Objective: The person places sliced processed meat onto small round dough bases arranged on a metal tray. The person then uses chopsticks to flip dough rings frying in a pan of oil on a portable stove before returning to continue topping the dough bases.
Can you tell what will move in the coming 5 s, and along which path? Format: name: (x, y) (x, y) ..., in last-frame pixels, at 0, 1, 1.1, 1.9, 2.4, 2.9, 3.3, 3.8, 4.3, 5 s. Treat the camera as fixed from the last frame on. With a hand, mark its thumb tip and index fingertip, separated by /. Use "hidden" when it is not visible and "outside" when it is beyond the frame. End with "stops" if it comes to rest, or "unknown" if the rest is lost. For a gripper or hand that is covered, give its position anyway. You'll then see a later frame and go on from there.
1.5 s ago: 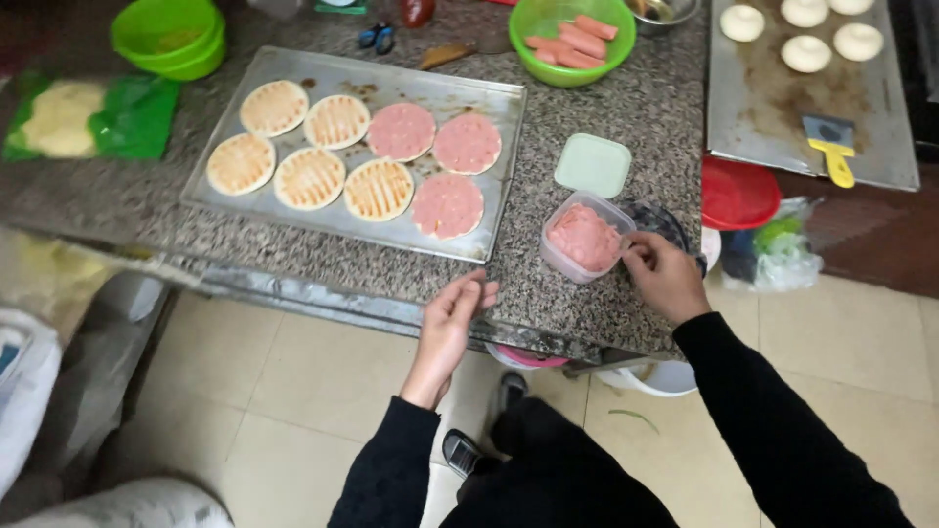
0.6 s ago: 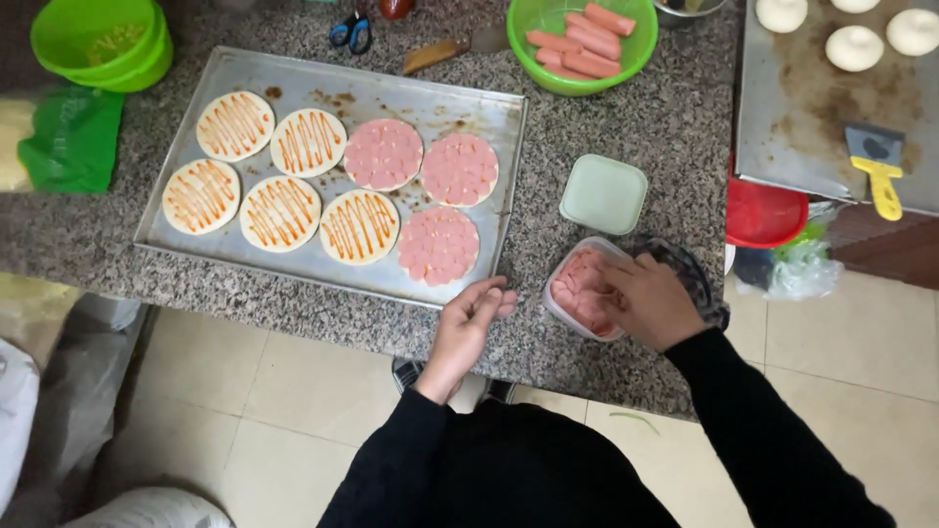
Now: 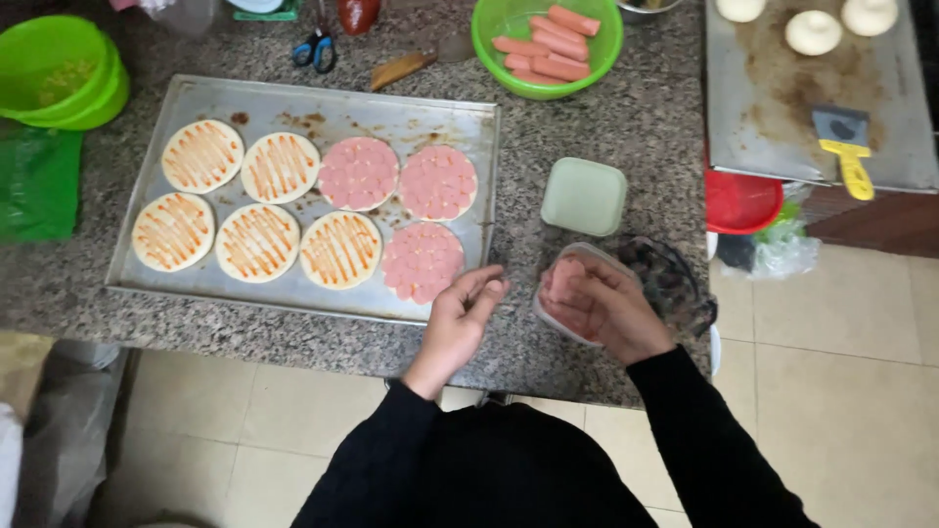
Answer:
handful of pink meat slices: (568, 283) (324, 244) (331, 243) (362, 241) (386, 249) (370, 230) (373, 239) (370, 245) (367, 246) (378, 240)
round pink meat slice: hidden hidden hidden (341, 231) (328, 217) (343, 210) stops
left hand: (497, 282)/(502, 266) (307, 236)/(309, 233) (316, 235)/(320, 232) (336, 227)/(338, 224) (331, 214)/(332, 217) (343, 208)/(333, 214) (339, 206)/(332, 211) (342, 229)/(340, 227) (337, 235)/(335, 234) (344, 230)/(338, 232)
right hand: (564, 275)/(567, 269) (324, 228)/(322, 244) (333, 229)/(330, 242) (349, 233)/(355, 245) (383, 231)/(378, 242) (361, 221)/(357, 230) (373, 220)/(371, 233) (373, 226)/(370, 234) (368, 223)/(367, 231) (376, 224)/(371, 234)

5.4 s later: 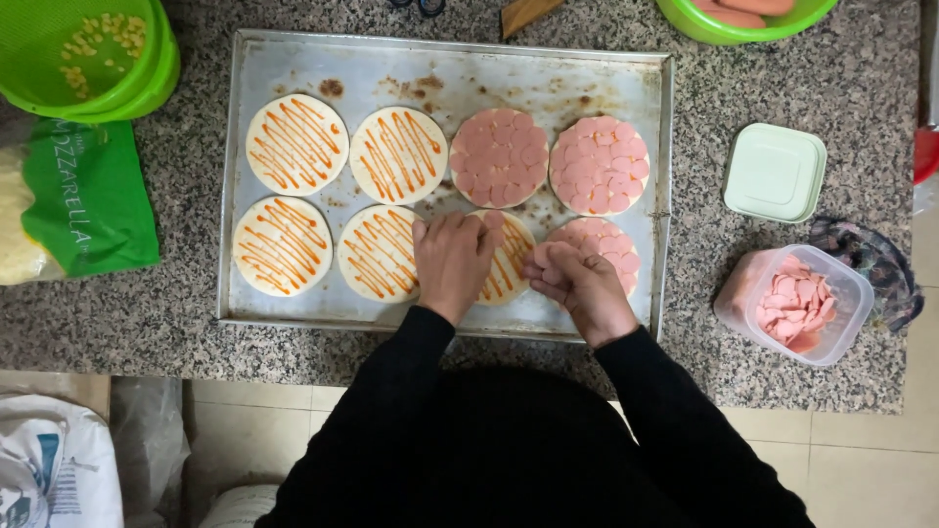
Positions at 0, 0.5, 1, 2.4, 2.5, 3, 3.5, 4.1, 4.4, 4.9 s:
handful of pink meat slices: (552, 263) (539, 273) (534, 278) (535, 278) (531, 281) (536, 286) (543, 289) (531, 293) stops
left hand: (488, 236)/(475, 243) (530, 263)/(524, 251) (519, 271)/(511, 266) (524, 272)/(517, 262) (520, 275)/(515, 263) (476, 269)/(469, 273) (494, 280)/(480, 282) (518, 285)/(509, 278) (517, 289)/(506, 289) (519, 294)/(514, 288)
right hand: (552, 243)/(539, 254) (541, 246)/(538, 258) (530, 250)/(526, 265) (530, 255)/(528, 268) (522, 258)/(524, 277) (532, 262)/(524, 277) (536, 274)/(529, 282) (519, 284)/(518, 283) (515, 288)/(513, 285) (530, 269)/(525, 272)

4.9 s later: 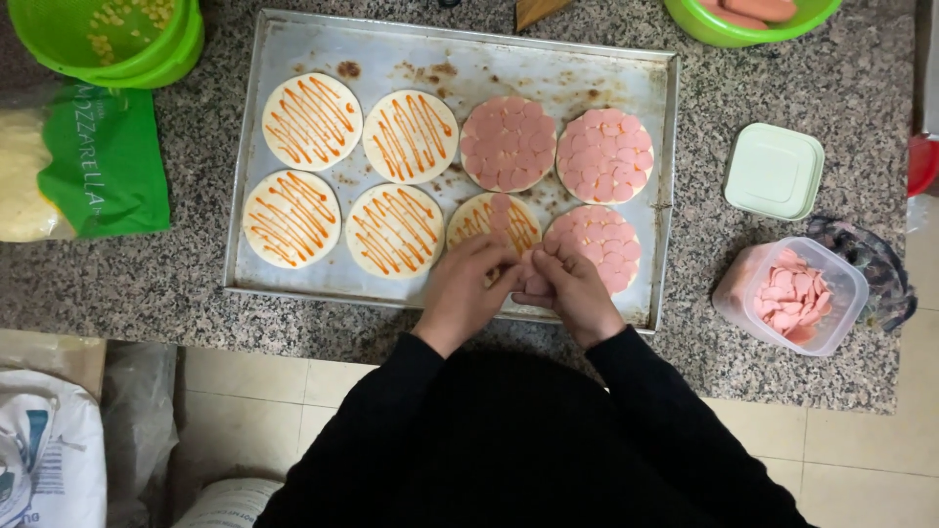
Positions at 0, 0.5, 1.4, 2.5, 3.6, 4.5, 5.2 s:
handful of pink meat slices: (534, 274) (537, 271) (540, 277) (540, 251) (537, 253) (530, 262) (548, 242)
left hand: (523, 270)/(519, 265) (504, 262)/(498, 260) (497, 276)/(485, 280) (484, 199)/(472, 202) (528, 254)/(526, 237) (515, 256)/(511, 250) (482, 177)/(474, 180)
right hand: (534, 250)/(529, 254) (538, 248)/(535, 253) (539, 254)/(534, 266) (541, 234)/(528, 231) (541, 236)/(525, 226) (531, 243)/(513, 231) (554, 228)/(536, 213)

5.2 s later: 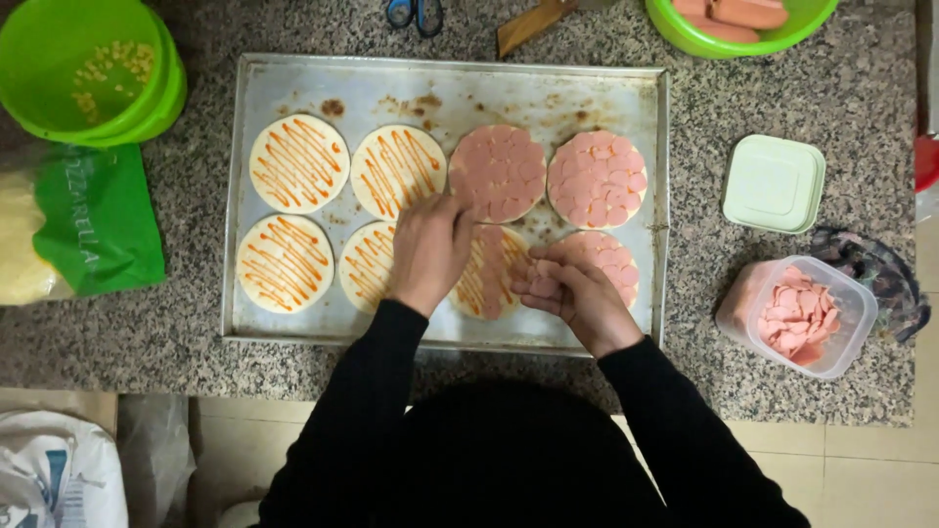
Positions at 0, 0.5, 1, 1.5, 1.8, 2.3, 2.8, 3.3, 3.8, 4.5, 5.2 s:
handful of pink meat slices: (543, 279) (550, 259) (544, 263) (519, 295) (522, 292) (524, 287) (523, 287) (521, 288) (520, 290) (507, 294) (506, 296)
left hand: (471, 217)/(464, 220) (507, 183)/(497, 188) (508, 222)/(505, 222) (506, 280)/(506, 263) (475, 268)/(471, 266) (459, 248)/(452, 246) (462, 245)/(449, 248) (465, 242)/(451, 247) (462, 244)/(452, 246) (495, 285)/(493, 273) (459, 266)/(448, 269)
right hand: (548, 265)/(530, 248) (556, 248)/(549, 247) (555, 248)/(546, 250) (514, 278)/(508, 273) (521, 275)/(514, 275) (528, 269)/(519, 269) (524, 269)/(515, 269) (523, 270)/(516, 269) (521, 271)/(513, 273) (498, 293)/(489, 274) (504, 290)/(493, 277)

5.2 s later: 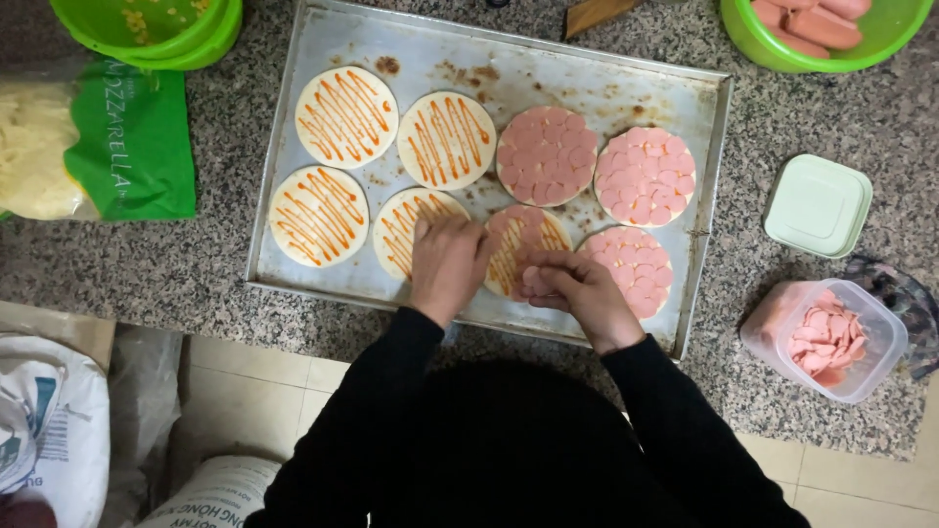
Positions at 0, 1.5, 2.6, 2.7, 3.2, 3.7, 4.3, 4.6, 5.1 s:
left hand: (496, 243)/(485, 244) (493, 233)/(475, 239) (490, 264)/(483, 260) (486, 260)/(474, 261) (503, 260)/(497, 257) (521, 284)/(516, 284) (495, 279)/(486, 278) (490, 275)/(479, 273) (526, 283)/(533, 267)

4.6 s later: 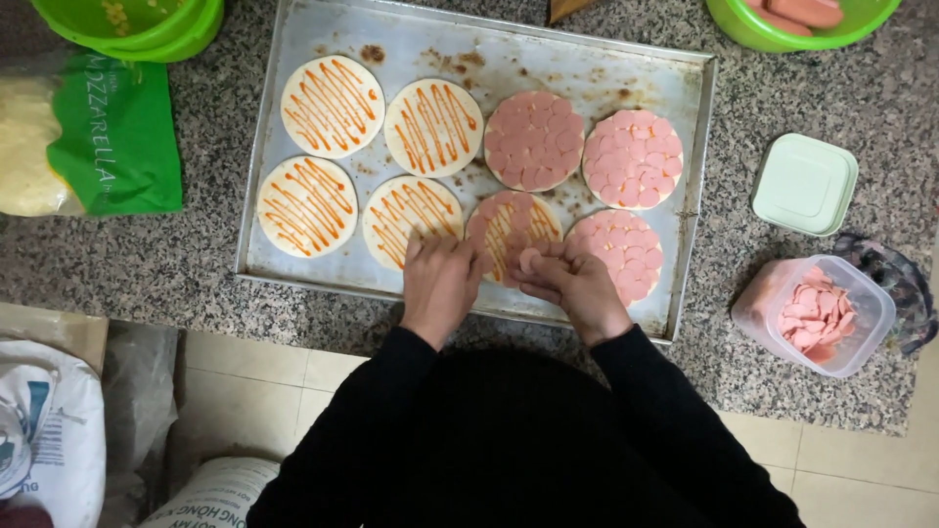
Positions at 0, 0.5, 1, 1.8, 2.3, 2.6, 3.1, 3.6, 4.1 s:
handful of pink meat slices: (534, 264) (528, 272) (542, 265) (535, 265) (536, 269) (544, 260) (554, 258) (553, 267) hidden
left hand: (482, 262)/(471, 261) (518, 268)/(524, 252) (481, 255)/(475, 255) (519, 273)/(506, 266) (509, 247)/(511, 241) (503, 217)/(500, 215) (504, 211)/(494, 213) (550, 256)/(538, 243) (502, 233)/(496, 232)
right hand: (530, 258)/(528, 248) (520, 273)/(515, 260) (541, 260)/(538, 247) (543, 254)/(534, 250) (541, 259)/(528, 254) (552, 256)/(545, 236) (568, 238)/(552, 242) (586, 226)/(546, 225) (589, 228)/(552, 230)

